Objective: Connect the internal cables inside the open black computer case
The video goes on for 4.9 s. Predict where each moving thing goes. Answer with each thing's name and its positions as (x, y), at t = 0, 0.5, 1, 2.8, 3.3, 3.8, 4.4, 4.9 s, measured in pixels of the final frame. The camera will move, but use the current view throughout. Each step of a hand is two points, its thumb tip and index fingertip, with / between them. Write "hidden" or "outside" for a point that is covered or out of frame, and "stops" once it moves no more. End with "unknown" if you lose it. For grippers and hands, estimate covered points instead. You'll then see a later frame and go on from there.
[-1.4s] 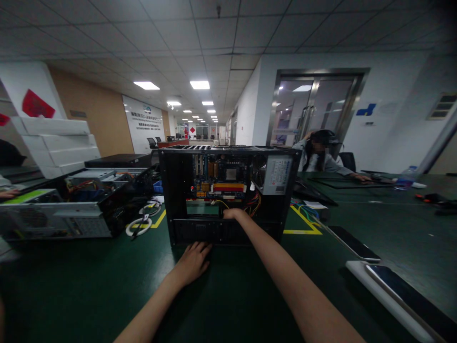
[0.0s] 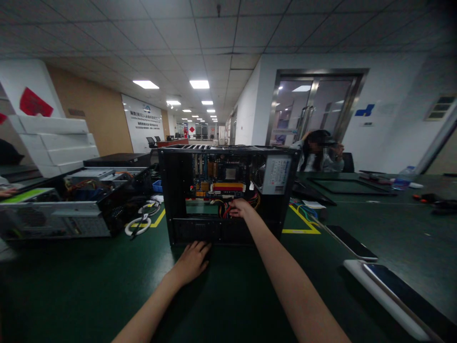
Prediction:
bundle of red, yellow and black power cables: (226, 209) (225, 209) (225, 208) (232, 207) (241, 211) (240, 212) (240, 204) (239, 204)
right hand: (229, 204)/(229, 202) (231, 203)/(231, 202) (232, 203)/(231, 202) (233, 198)/(233, 200) (261, 196)/(261, 194) (237, 199)/(235, 200) (222, 219)/(222, 219) (224, 223)/(223, 220)

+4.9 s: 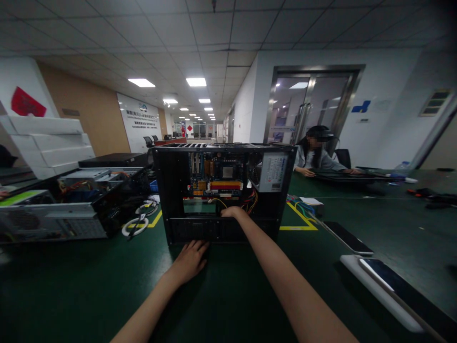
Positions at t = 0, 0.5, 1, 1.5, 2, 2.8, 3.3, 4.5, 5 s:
bundle of red, yellow and black power cables: (237, 202) (236, 202) (225, 208) (224, 206) (223, 207) (223, 207) (223, 206) (223, 206) (233, 207)
right hand: (222, 222)/(221, 219) (220, 219)/(221, 218) (225, 205)/(223, 202) (230, 204)/(229, 202) (229, 203)/(229, 200) (230, 202)/(229, 199) (230, 200)/(228, 199) (228, 200)/(228, 200) (234, 194)/(233, 196)

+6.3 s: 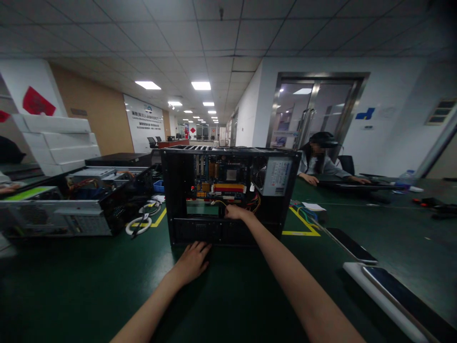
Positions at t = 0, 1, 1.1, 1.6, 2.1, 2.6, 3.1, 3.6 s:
bundle of red, yellow and black power cables: (240, 204) (239, 204) (240, 204) (228, 209) stops
right hand: (227, 218)/(225, 217) (224, 224)/(222, 224) (224, 224)/(222, 222) (225, 211)/(224, 207) (232, 205)/(231, 204) stops

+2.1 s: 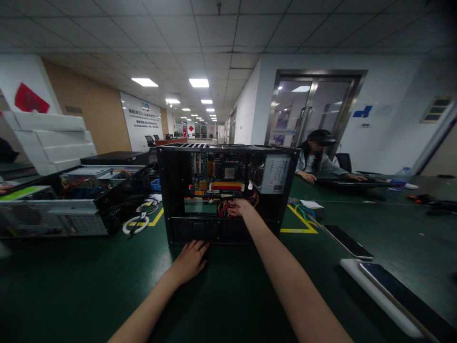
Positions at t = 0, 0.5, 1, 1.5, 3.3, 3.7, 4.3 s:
bundle of red, yellow and black power cables: (224, 208) (225, 208) (225, 208) (224, 208) (238, 209) (240, 208) (237, 205)
right hand: (231, 204)/(229, 203) (231, 203)/(230, 201) (230, 201)/(231, 200) (231, 201)/(230, 199) (238, 195)/(236, 194) (242, 197)/(240, 197) (233, 214)/(232, 214)

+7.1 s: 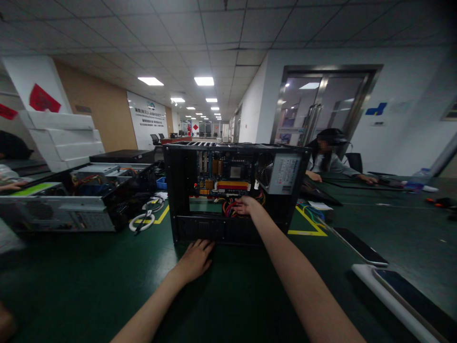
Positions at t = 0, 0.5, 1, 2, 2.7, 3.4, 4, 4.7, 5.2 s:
bundle of red, yellow and black power cables: (230, 207) (230, 207) (230, 207) (230, 207) (239, 208) (246, 208) (241, 202) stops
right hand: (237, 201)/(236, 201) (237, 202)/(236, 201) (236, 199)/(235, 200) (236, 199)/(236, 199) (241, 199)/(241, 199) (246, 196)/(243, 197) (227, 221)/(227, 221) stops

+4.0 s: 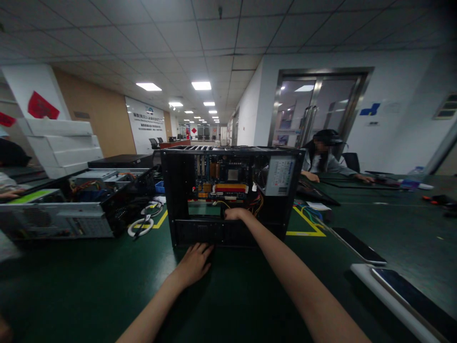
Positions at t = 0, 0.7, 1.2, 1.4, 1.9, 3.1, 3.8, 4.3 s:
bundle of red, yellow and black power cables: (240, 205) (240, 205) (240, 205) (233, 207) (228, 211) stops
right hand: (226, 224)/(226, 223) (230, 227)/(228, 226) (228, 224)/(228, 223) (227, 221)/(227, 219) (232, 204)/(232, 205) stops

